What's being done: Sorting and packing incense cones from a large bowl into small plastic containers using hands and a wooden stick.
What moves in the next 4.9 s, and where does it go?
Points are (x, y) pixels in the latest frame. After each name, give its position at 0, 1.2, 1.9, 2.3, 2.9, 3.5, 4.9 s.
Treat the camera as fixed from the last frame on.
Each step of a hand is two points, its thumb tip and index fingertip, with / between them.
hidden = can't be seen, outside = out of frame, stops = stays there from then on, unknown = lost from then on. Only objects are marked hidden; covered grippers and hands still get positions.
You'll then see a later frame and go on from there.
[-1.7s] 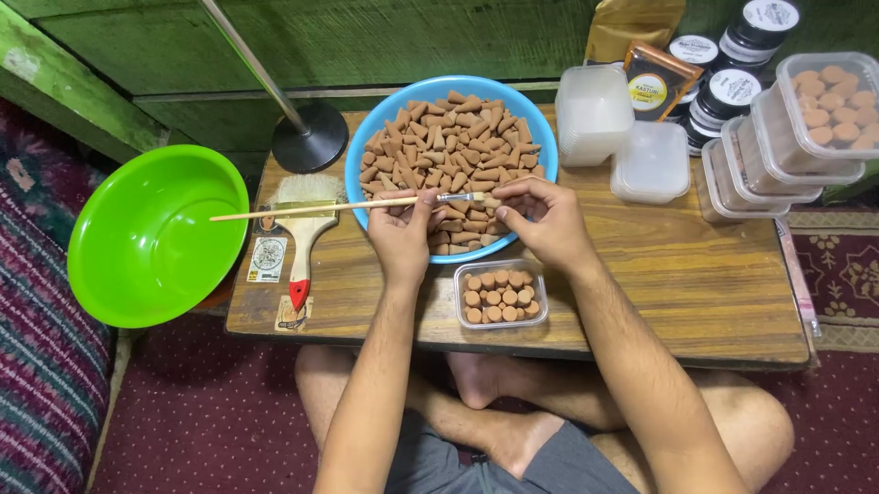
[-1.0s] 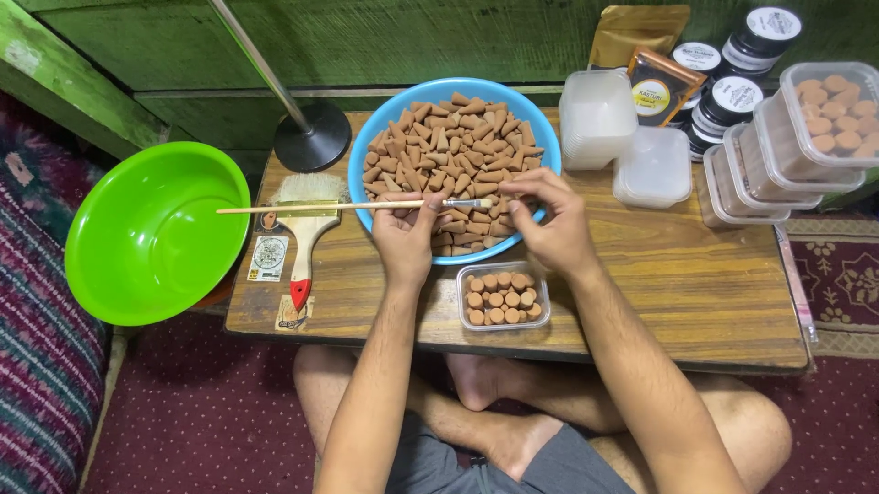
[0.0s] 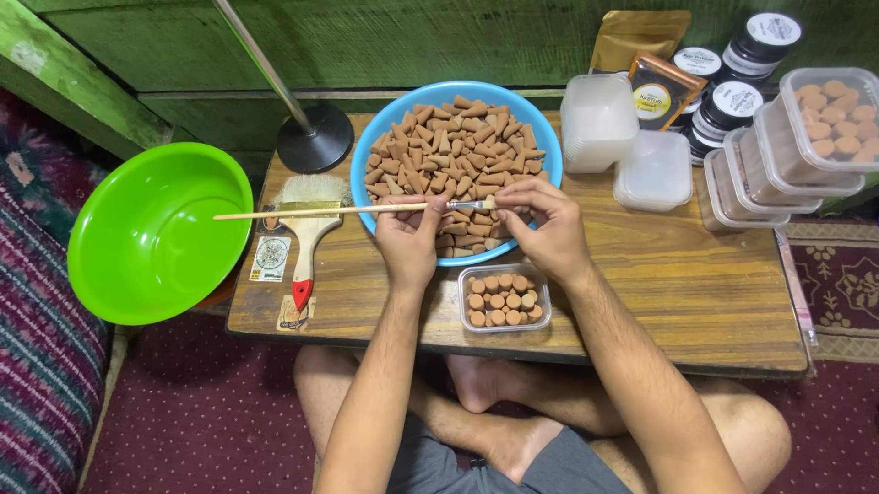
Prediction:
thin long-handled wooden paintbrush: (354, 210) (354, 216) (354, 220) (356, 217) (357, 218) (354, 216) (356, 276)
brown incense cone: (496, 202) (502, 201) (501, 198) (506, 195) (503, 192) (500, 195) (546, 287)
left hand: (439, 199)/(421, 198) (444, 202)/(423, 202) (445, 200)/(424, 201) (436, 199)/(417, 201) (436, 199)/(417, 200) (438, 199)/(417, 200) (446, 243)/(424, 246)
right hand: (499, 212)/(496, 200) (505, 203)/(501, 197) (508, 195)/(506, 198) (516, 200)/(514, 185) (507, 202)/(510, 189) (504, 205)/(503, 187) (561, 297)/(552, 286)

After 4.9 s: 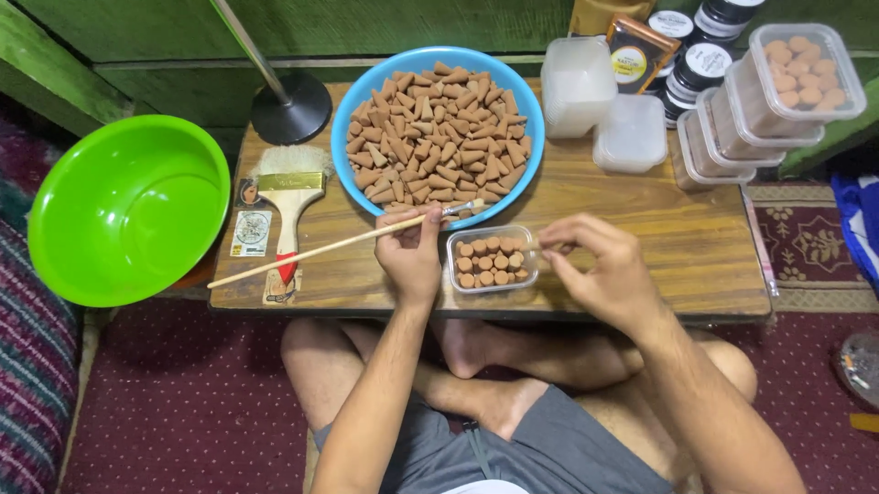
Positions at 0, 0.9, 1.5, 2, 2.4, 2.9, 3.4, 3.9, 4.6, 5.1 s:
thin long-handled wooden paintbrush: (346, 243) (358, 252) (359, 253) (359, 253) (350, 225) (337, 221) stops
brown incense cone: (533, 247) (521, 278) stops
left hand: (435, 207)/(413, 211) (461, 222)/(439, 225) (464, 221)/(442, 225) (464, 221)/(442, 225) (449, 199)/(427, 203) (448, 181)/(426, 185) (444, 180)/(421, 185) (442, 179)/(419, 185) stops
right hand: (549, 253)/(541, 242) (532, 294)/(530, 289) (538, 307)/(522, 288) (562, 273)/(544, 260) (559, 210)/(547, 201) (524, 175)/(524, 173) (528, 181)/(529, 179) (523, 193)/(517, 177) (521, 176)/(518, 159) (505, 198)/(513, 186)

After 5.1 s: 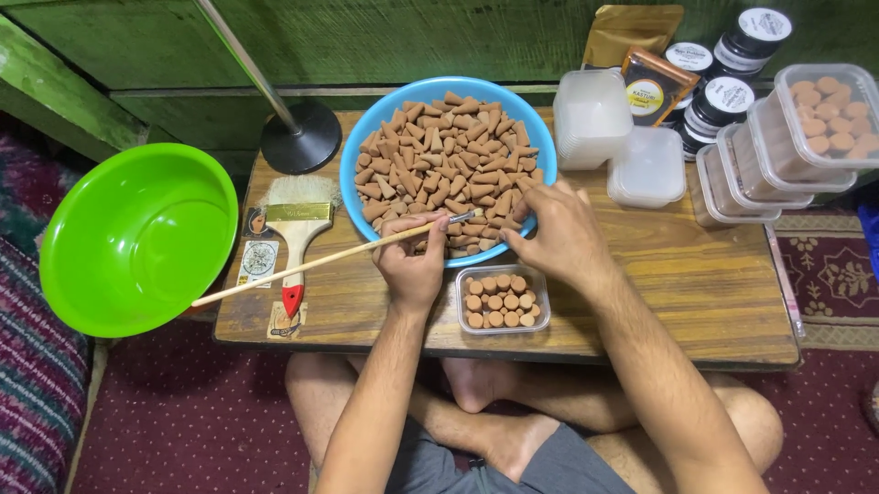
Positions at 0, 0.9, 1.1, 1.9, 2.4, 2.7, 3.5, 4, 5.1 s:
thin long-handled wooden paintbrush: (338, 257) (332, 226) (351, 214) (355, 212) (351, 218) (364, 209) (350, 219) (352, 221) (359, 216)
brown incense cone: (521, 209) (498, 194) (498, 197) (507, 185) (509, 188) (499, 199) (510, 190) stops
left hand: (445, 214)/(422, 220) (427, 195)/(408, 198) (457, 200)/(435, 200) (433, 192)/(416, 196) (435, 192)/(419, 196) (451, 199)/(430, 198) (435, 193)/(418, 195) (441, 198)/(422, 199) (445, 203)/(415, 199)
right hand: (513, 235)/(522, 222) (507, 208)/(513, 178) (502, 211)/(506, 183) (512, 199)/(518, 175) (517, 201)/(522, 174) (500, 217)/(504, 185) (518, 204)/(525, 174) (521, 204)/(526, 179) (516, 203)/(517, 177)

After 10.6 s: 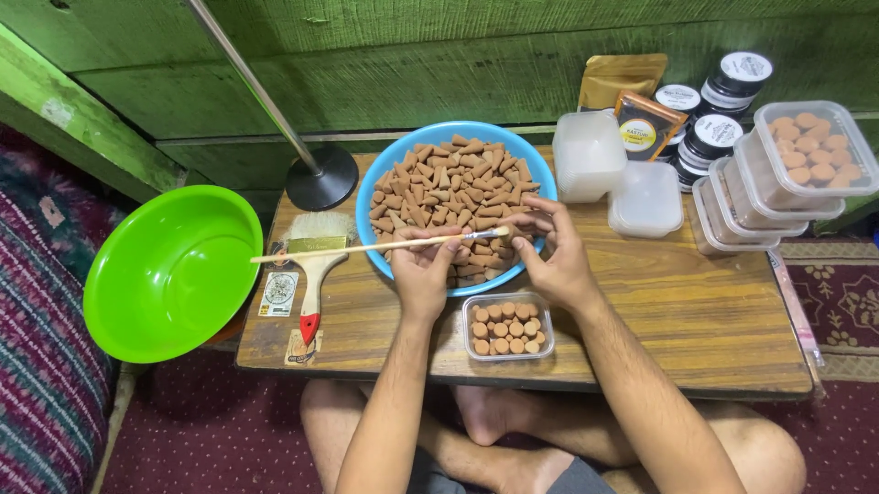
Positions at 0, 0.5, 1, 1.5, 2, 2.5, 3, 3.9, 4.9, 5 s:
brown incense cone: (511, 235) (509, 234) (524, 223) (514, 218) (513, 222) (517, 217) (509, 222) (515, 224) (513, 232) (509, 233)
right hand: (517, 242)/(527, 196) (517, 243)/(528, 193) (515, 233)/(537, 199) (523, 231)/(526, 214) (526, 223)/(525, 219) (531, 219)/(531, 209) (520, 232)/(521, 215) (521, 235)/(528, 211) (510, 242)/(516, 219) (504, 244)/(509, 223)

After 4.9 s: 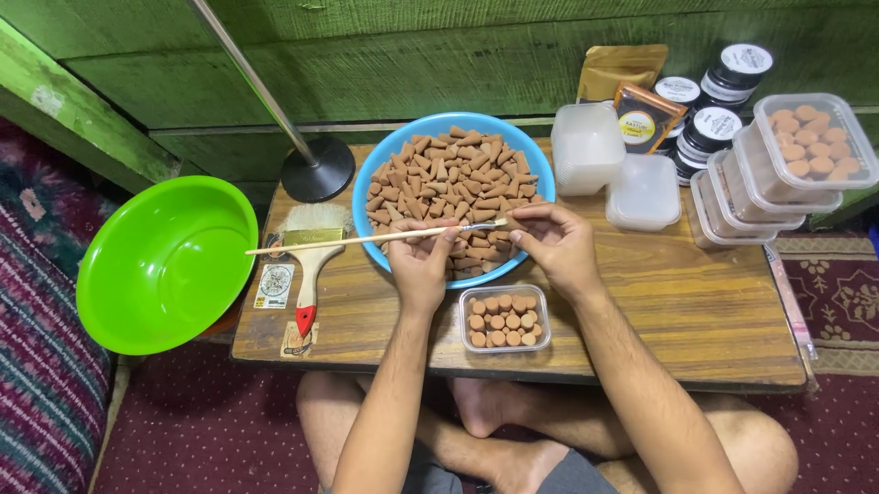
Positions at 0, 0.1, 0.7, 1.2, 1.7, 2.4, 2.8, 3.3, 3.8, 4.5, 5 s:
brown incense cone: (512, 224) (508, 225) (513, 220) (520, 213) (515, 215) (515, 209) (520, 206) (520, 208) (516, 211) (511, 219) (510, 220)
right hand: (509, 234)/(516, 211) (503, 237)/(509, 214) (518, 223)/(525, 220) (519, 229)/(529, 198) (513, 229)/(525, 195) (523, 223)/(528, 195) (529, 218)/(536, 188) (521, 222)/(526, 194) (523, 223)/(527, 198) (512, 228)/(516, 208) (517, 228)/(516, 208)

